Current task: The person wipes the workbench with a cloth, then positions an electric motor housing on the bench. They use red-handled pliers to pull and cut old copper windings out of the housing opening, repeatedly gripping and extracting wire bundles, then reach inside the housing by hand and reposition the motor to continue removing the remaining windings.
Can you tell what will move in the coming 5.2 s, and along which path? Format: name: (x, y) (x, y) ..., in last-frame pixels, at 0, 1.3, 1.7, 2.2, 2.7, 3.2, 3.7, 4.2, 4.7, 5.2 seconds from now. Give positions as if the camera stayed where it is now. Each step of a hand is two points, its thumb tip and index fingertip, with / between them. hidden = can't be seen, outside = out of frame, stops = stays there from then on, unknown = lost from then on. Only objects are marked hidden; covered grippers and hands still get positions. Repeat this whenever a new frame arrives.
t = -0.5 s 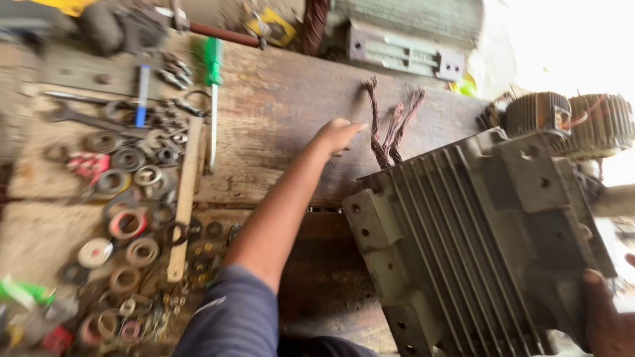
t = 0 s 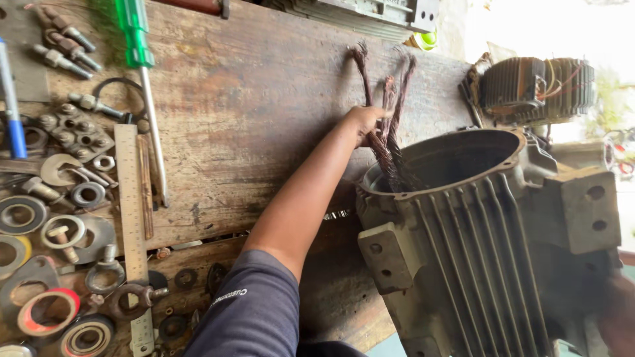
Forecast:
grey finned motor housing: (481, 253) (467, 252) (468, 261) (461, 244) (473, 250) (524, 250) (461, 241) (365, 261) (528, 238) (521, 249)
thick copper wire bundle: (371, 114) (343, 109) (328, 122) (318, 161) hidden hidden hidden hidden hidden hidden
thin copper wire bundle: (400, 107) (400, 107) (400, 107) (400, 107) (400, 107) (400, 107) (401, 85) (388, 74) (503, 78) (513, 71)
left hand: (398, 108)/(397, 117) (334, 135)/(315, 79) (335, 163)/(333, 116) (305, 185)/(300, 165) (294, 179)/(291, 151) outside/(558, 351) (482, 345)/(488, 338) outside (551, 324)/(551, 304) (555, 299)/(569, 285)
right hand: (574, 261)/(618, 241) (536, 211)/(580, 200) (530, 208)/(576, 188) (522, 201)/(570, 177) (567, 230)/(613, 167) (463, 157)/(446, 135) (373, 116)/(387, 67) (375, 70)/(381, 68) (475, 75)/(486, 69) (485, 88)/(463, 70)

